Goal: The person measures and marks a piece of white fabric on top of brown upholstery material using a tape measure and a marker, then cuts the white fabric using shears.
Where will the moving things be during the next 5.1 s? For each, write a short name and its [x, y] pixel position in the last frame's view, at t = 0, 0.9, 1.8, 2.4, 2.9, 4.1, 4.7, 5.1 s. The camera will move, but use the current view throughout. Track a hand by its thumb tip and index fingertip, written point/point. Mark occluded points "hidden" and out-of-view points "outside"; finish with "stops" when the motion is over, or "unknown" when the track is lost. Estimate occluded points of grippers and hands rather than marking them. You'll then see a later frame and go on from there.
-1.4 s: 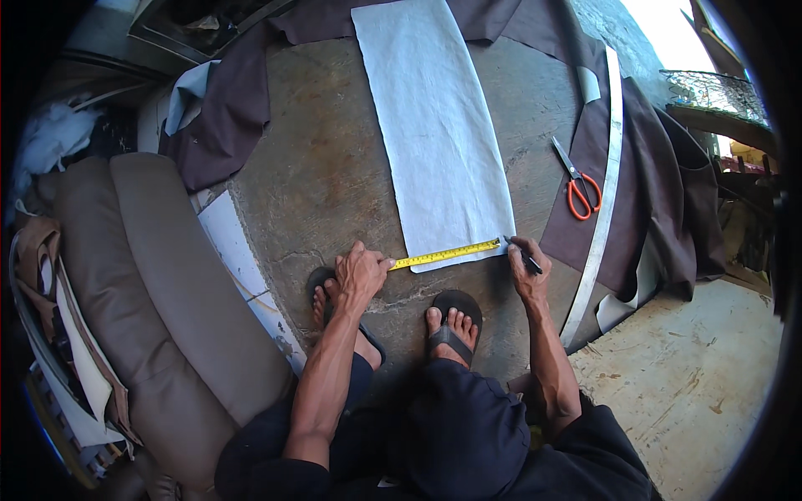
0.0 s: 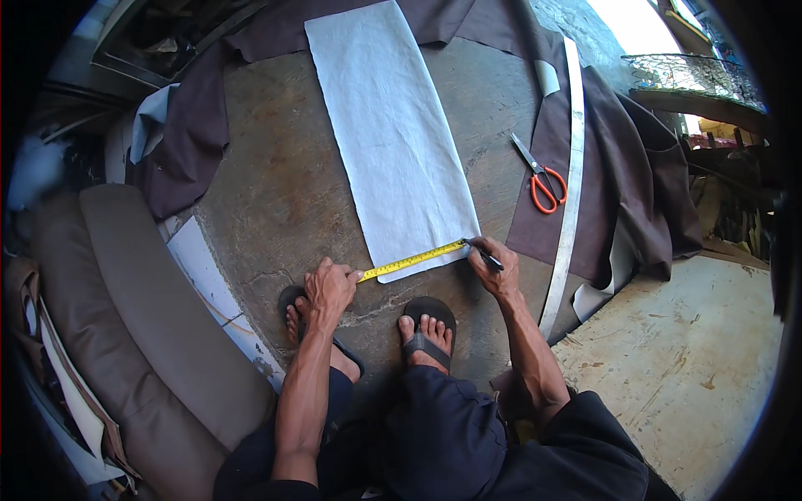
white fabric piece: [392, 140] [392, 131] [434, 142] [442, 183] [440, 182] [438, 175] stops
pink tape measure with yellow blade: [357, 277] [335, 268] [344, 250] [327, 198] [333, 138] [337, 132] [335, 133] [305, 169]
black marker pen: [485, 256] [423, 220] [459, 194] [474, 281] [482, 280] [468, 93] [489, 103] [568, 255]
left hand: [360, 275]/[349, 274] [339, 253]/[330, 258] [351, 237]/[343, 244] [331, 193]/[322, 198] [336, 135]/[327, 142] [343, 131]/[331, 136] [338, 133]/[329, 138] [274, 206]/[253, 204]
right hand: [476, 251]/[478, 245] [406, 229]/[420, 202] [444, 203]/[458, 176] [459, 292]/[472, 266] [466, 290]/[478, 263] [457, 89]/[454, 91] [475, 94]/[475, 85] [566, 243]/[582, 243]

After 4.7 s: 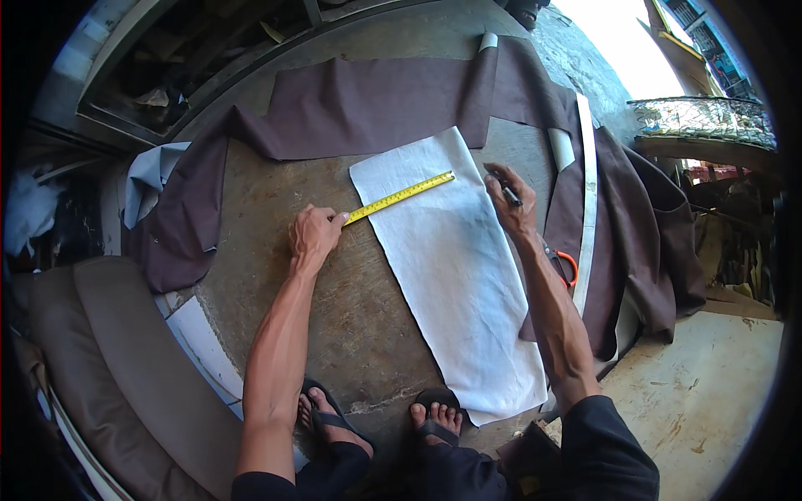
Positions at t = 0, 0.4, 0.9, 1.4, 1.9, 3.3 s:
white fabric piece: [452, 271] [452, 271] [457, 246] [425, 218] [410, 222] [411, 229]
pink tape measure with yellow blade: [341, 220] [310, 260] [275, 307] stops
black marker pen: [505, 188] [574, 327] [587, 328] [483, 312] [462, 317] [472, 392]
long metal ruler: [588, 238] [581, 242] [591, 233] [439, 188] [433, 192] [438, 224]
left hand: [344, 217]/[333, 220] [279, 294]/[256, 287] [449, 252]/[434, 210] [407, 266]/[405, 233] [388, 267]/[388, 233] [450, 260]/[444, 220]
right hand: [490, 178]/[491, 166] [573, 316]/[588, 314] [584, 311]/[589, 313] [465, 308]/[490, 291] [452, 313]/[478, 292] [459, 395]/[476, 377]

